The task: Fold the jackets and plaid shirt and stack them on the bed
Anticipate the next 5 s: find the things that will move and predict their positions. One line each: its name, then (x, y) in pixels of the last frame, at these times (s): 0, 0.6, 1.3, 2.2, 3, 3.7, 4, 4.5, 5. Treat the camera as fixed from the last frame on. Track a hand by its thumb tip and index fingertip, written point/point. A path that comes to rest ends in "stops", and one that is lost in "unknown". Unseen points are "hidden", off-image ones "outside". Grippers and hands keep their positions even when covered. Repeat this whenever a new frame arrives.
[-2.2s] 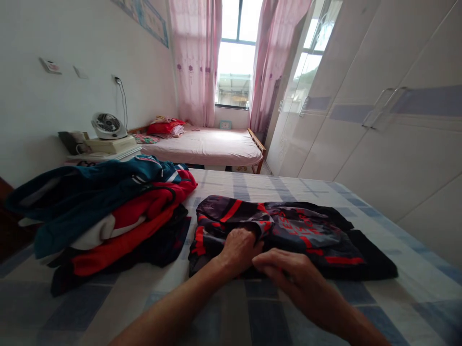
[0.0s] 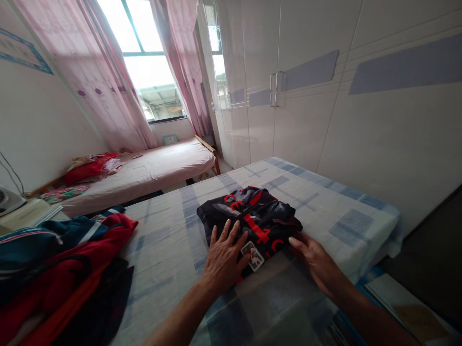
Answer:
black jacket with red lettering: (249, 229) (245, 235) (225, 241) (225, 243) (217, 243) (219, 245) (227, 244) (223, 243) (224, 240)
left hand: (248, 251)/(248, 232) (213, 206)/(212, 208) (175, 258)/(178, 244) (205, 243)/(197, 229) (183, 219)/(185, 224) (193, 214)/(196, 207) (218, 236)/(215, 219) (217, 235)/(214, 218) (213, 233)/(213, 219)
right hand: (289, 236)/(281, 230) (274, 223)/(273, 223) (244, 201)/(246, 192) (233, 200)/(230, 200) (205, 194)/(207, 200) (229, 180)/(226, 182) (240, 199)/(230, 199) (222, 200)/(218, 194) (219, 217)/(217, 207)

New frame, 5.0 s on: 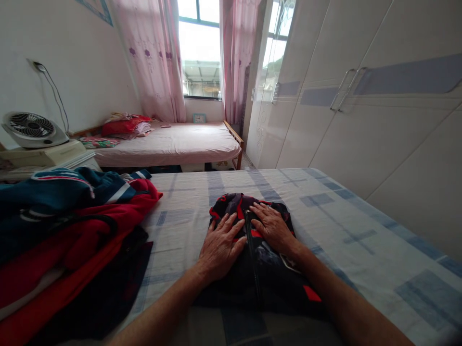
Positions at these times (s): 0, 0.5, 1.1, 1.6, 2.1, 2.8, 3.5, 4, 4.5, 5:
black jacket with red lettering: (254, 250) (250, 252) (254, 302) hidden (332, 339) (335, 320) (413, 156) (382, 240) stops
left hand: (246, 239)/(246, 220) (245, 239)/(246, 221) (253, 271)/(252, 241) (226, 288)/(257, 271) (229, 279)/(256, 259) (204, 251)/(209, 241) (204, 251)/(209, 247) (204, 255)/(209, 247) (199, 271)/(204, 257) (16, 239)/(2, 212)
right hand: (252, 220)/(249, 207) (253, 221)/(249, 208) (253, 263)/(249, 232) (297, 319)/(283, 302) (273, 287)/(263, 269) (282, 257)/(275, 241) (404, 160)/(402, 162) (341, 262)/(336, 243) (316, 260)/(309, 243) (254, 240)/(250, 228)

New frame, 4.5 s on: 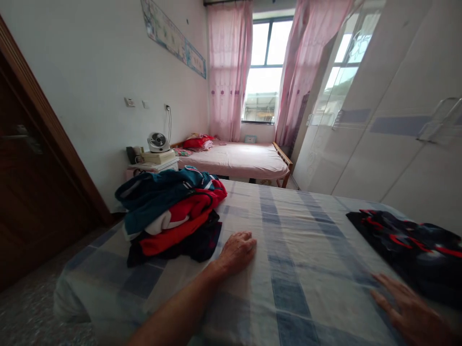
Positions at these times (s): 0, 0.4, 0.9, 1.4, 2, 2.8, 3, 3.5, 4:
teal jacket with gray sleeves: (159, 192) (159, 192) (171, 178) (268, 231) (266, 271) (334, 285) (324, 298) (374, 312) hidden
left hand: (254, 251)/(258, 244) (188, 193)/(183, 180) (191, 166)/(190, 172) (302, 280)/(323, 275) (221, 278)/(225, 260) (204, 258)/(197, 239) (213, 257)/(208, 240) (259, 263)/(259, 254) unknown
right hand: (373, 292)/(365, 275) (301, 248)/(297, 239) (301, 250)/(296, 240) unknown

